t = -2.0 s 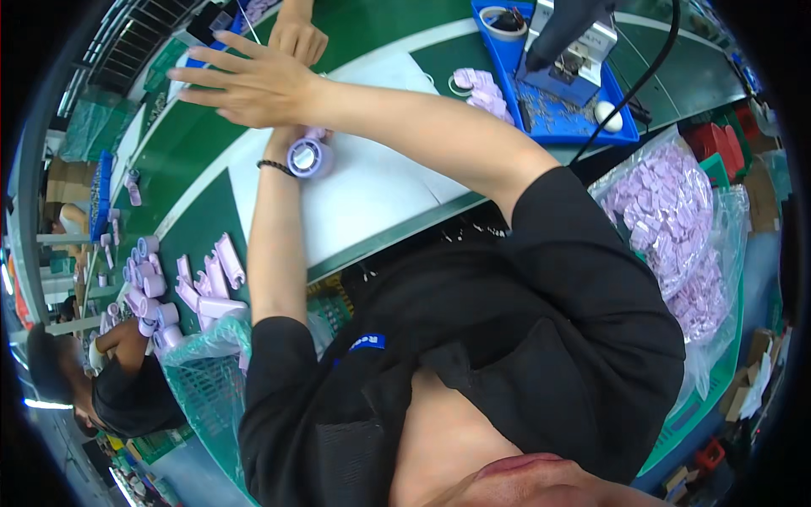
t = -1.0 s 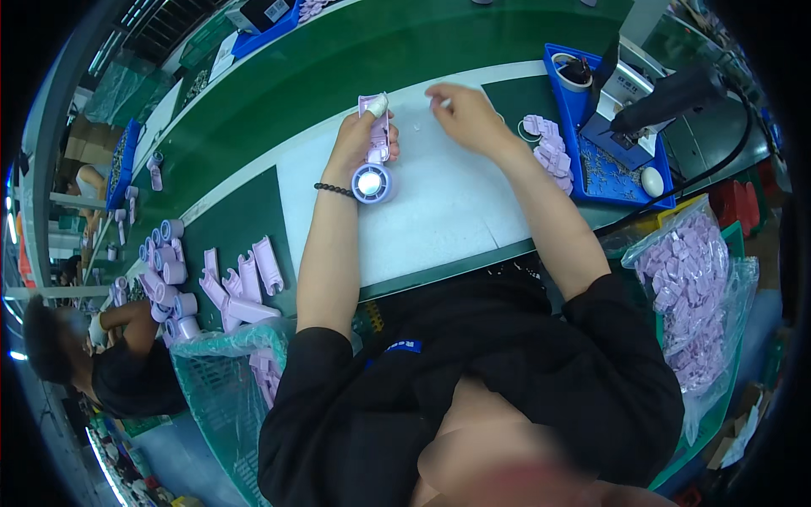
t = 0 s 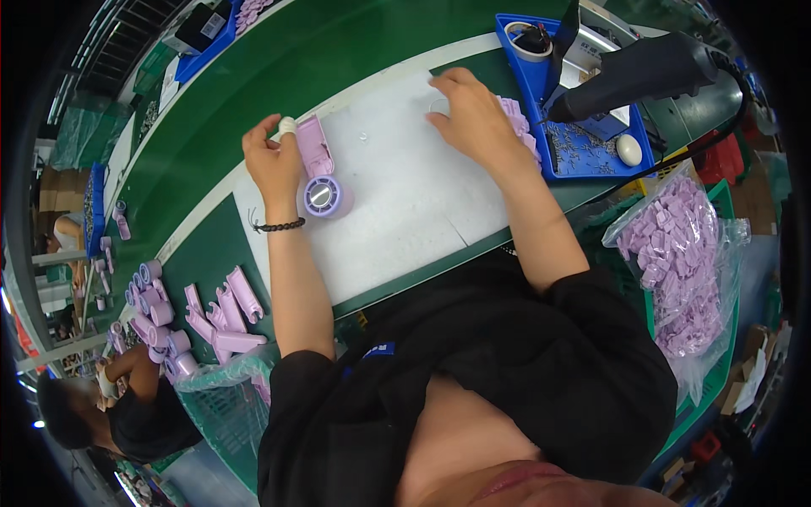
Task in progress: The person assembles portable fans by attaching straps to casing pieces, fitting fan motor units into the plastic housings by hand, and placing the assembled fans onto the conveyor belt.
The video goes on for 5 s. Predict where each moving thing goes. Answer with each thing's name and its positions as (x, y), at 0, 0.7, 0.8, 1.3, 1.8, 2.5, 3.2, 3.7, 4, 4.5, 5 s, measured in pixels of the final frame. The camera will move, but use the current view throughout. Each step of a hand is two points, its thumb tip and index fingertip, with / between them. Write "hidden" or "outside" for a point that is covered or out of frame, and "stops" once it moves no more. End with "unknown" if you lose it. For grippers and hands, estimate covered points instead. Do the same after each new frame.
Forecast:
white rubber band: hidden (423, 105) (411, 108) (336, 63) (305, 34) (272, 18) (282, 45) (285, 70) (285, 75) (294, 71) (292, 81)
left hand: (288, 131)/(281, 121) (388, 122)/(399, 105) (380, 113)/(383, 103) (294, 22)/(299, 24) outside outside (258, 15)/(274, 26) (268, 32)/(283, 48) (275, 27)/(285, 44) (286, 31)/(299, 44) (275, 40)/(291, 47)
right hand: (436, 103)/(431, 80) (447, 105)/(445, 108) (444, 103)/(443, 106) (377, 110)/(383, 114) (353, 96)/(361, 100) (296, 71)/(302, 75) (301, 89)/(302, 91) (300, 118)/(307, 118) (295, 130)/(302, 131) (299, 122)/(307, 120) (308, 132)/(312, 130)

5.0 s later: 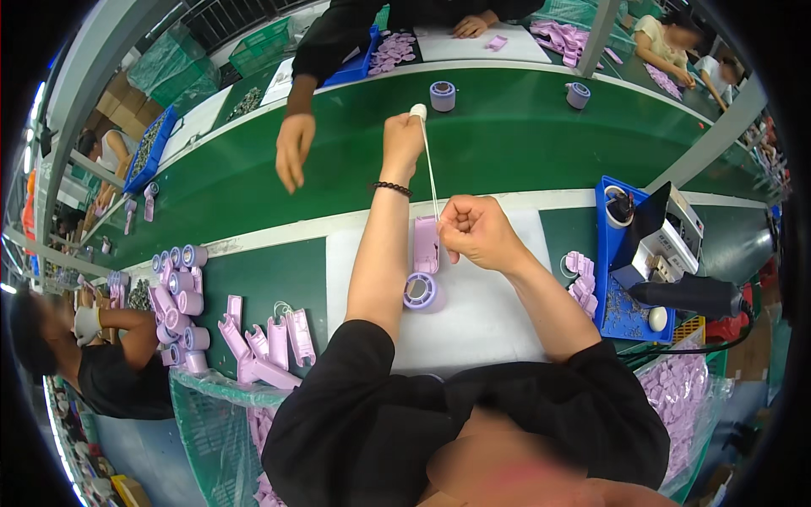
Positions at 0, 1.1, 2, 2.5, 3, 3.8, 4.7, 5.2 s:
white rubber band: (431, 171) (371, 215) (454, 207) (451, 202) (447, 203) (445, 190) (414, 147) (423, 150)
left hand: (419, 114)/(429, 128) (342, 168)/(355, 182) (445, 152)/(443, 171) (438, 148)/(438, 168) (433, 149)/(433, 167) (433, 127)/(434, 152) (413, 89)/(420, 112) (414, 91)/(416, 116)
right hand: (440, 235)/(447, 236) (397, 261)/(399, 264) (457, 265)/(460, 267) (459, 256)/(462, 260) unknown

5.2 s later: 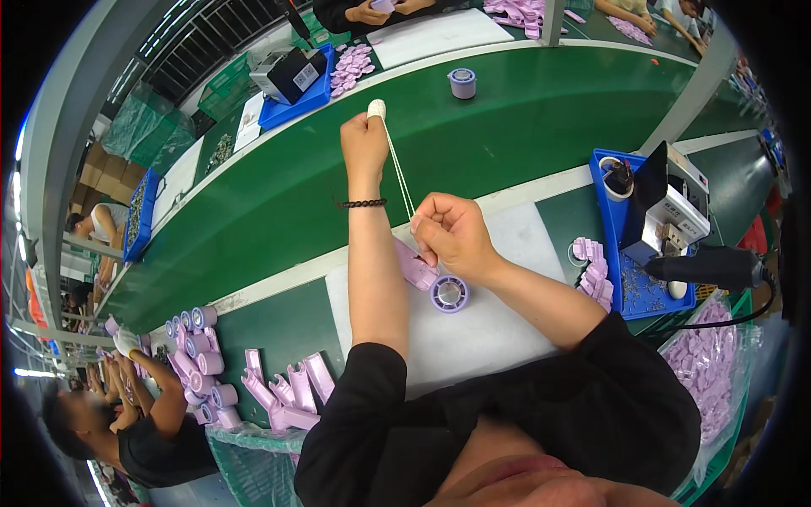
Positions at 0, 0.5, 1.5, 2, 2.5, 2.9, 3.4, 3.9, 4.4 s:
right hand: (413, 227)/(418, 234) (414, 230)/(418, 236) (415, 237)/(421, 243) (414, 245)/(418, 249) (405, 264)/(408, 268) (398, 284)/(402, 285) (397, 273)/(396, 275) (408, 247)/(405, 243) (360, 117)/(361, 96)

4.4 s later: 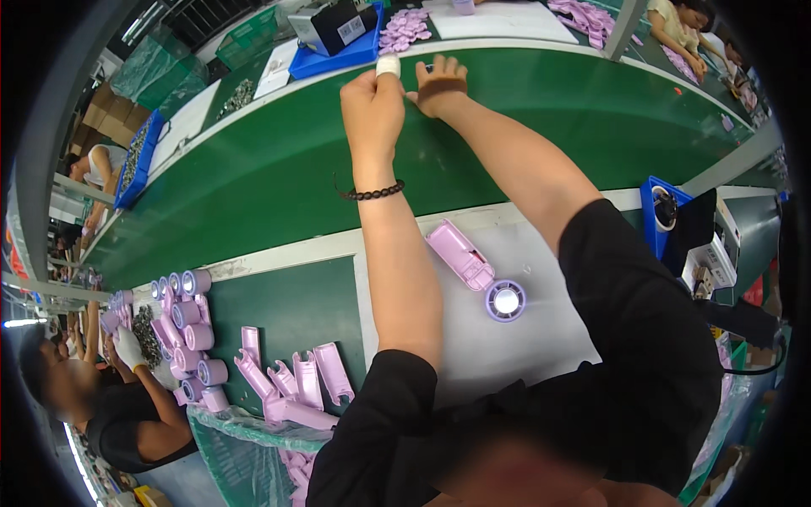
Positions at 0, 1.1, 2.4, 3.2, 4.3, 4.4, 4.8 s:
lilac handheld fan with open pink handle: (483, 276) (499, 294) (440, 180) stops
lilac round fan motor head: hidden (609, 304) (556, 383) (633, 335) (669, 310) (667, 308) (685, 319)
pink handle casing half: (255, 376) (255, 376) (255, 376) (251, 348) (552, 313) (547, 307) (574, 309)
left hand: (385, 75)/(397, 93) (437, 256)/(455, 246) (244, 297)/(247, 274) (236, 342)/(217, 324) (552, 333)/(560, 292) (548, 329)/(554, 290) (557, 295)/(562, 273)
right hand: (411, 81)/(417, 58) (566, 296)/(570, 252) (546, 339)/(544, 317) (551, 331)/(552, 310) (572, 298)/(604, 248) (568, 299)/(601, 247) (574, 300)/(612, 251)

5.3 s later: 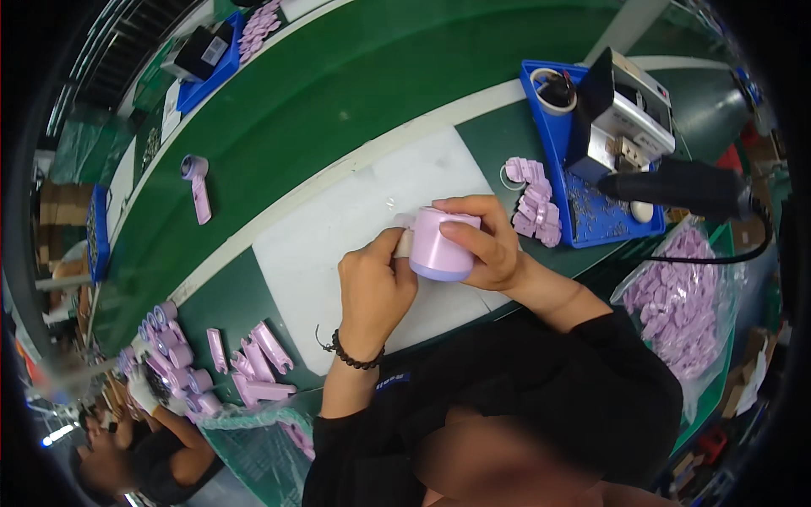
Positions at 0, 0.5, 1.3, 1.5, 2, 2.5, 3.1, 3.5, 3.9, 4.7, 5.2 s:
lilac round fan motor head: (442, 243) (452, 184) (466, 182) (467, 179) (465, 182) (455, 176) (436, 195) (438, 192) (439, 192) (452, 192) (447, 180)
pink handle casing half: (404, 231) (443, 248) (447, 240) (450, 238) (447, 241) (445, 250) (447, 264) (448, 260) (448, 261) (452, 260) (451, 253)
small pink hinge cover: hidden hidden (511, 168) (499, 223) (474, 225) (447, 206) (444, 228) (448, 227) (448, 226) (455, 225) (451, 214)
black electric screwdriver: (678, 188) (678, 188) (678, 188) (678, 188) (678, 188) (678, 188) (678, 188) (671, 177) (671, 220) (623, 199) (609, 188)
left hand: (411, 258)/(409, 237) (428, 238)/(432, 191) (435, 245)/(420, 180) (434, 248)/(419, 181) (434, 248)/(423, 182) (434, 246)/(417, 181) (442, 229)/(419, 176) (443, 225)/(422, 170) (443, 226)/(424, 171) (449, 227)/(434, 171) (444, 214)/(435, 162)
right hand: (443, 243)/(437, 212) (454, 213)/(460, 147) (523, 183)/(520, 173) (511, 223)/(507, 215) (491, 230)/(474, 212) (463, 218)/(443, 204) (627, 220)/(640, 208) (648, 201)/(659, 152) (640, 220)/(668, 161) (597, 207)/(626, 154) (573, 183)/(606, 142)

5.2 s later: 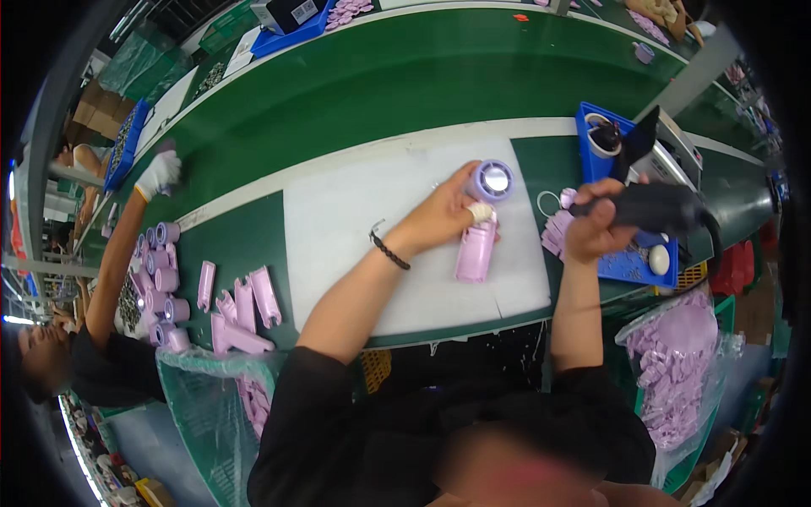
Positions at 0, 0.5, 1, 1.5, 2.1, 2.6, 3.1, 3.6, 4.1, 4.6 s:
lilac round fan motor head: (490, 181) (478, 172) (485, 178) (466, 179) (474, 181) (501, 203) (505, 204) (504, 205) (509, 204) (502, 188)
pink handle casing half: (476, 250) (468, 238) (472, 246) (461, 249) (468, 250) (493, 275) (496, 278) (497, 281) (497, 278) (499, 262)
small pink hinge cover: (485, 214) (477, 206) (483, 213) (468, 215) (475, 217) (499, 237) (506, 241) (508, 239) (510, 238) (505, 225)
black electric screwdriver: (641, 208) (637, 196) (705, 249) (704, 212) (671, 182) (665, 231) (625, 220) (616, 226) (620, 206) (694, 202)
left hand: (480, 211)/(483, 163) (476, 205)/(474, 159) (477, 208)/(475, 159) (466, 212)/(464, 164) (469, 210)/(471, 166) (490, 233)/(495, 192) (494, 234)/(493, 188) (483, 240)/(490, 192) (492, 236)/(498, 187) (495, 226)/(484, 167)
right hand: (609, 201)/(642, 175) (602, 208)/(631, 175) (695, 256)/(700, 212) (743, 217)/(732, 185) (695, 160)/(680, 153) (676, 254)/(628, 173) (617, 261)/(563, 171) (561, 272)/(527, 183) (608, 249)/(554, 173) (511, 292)/(505, 282)

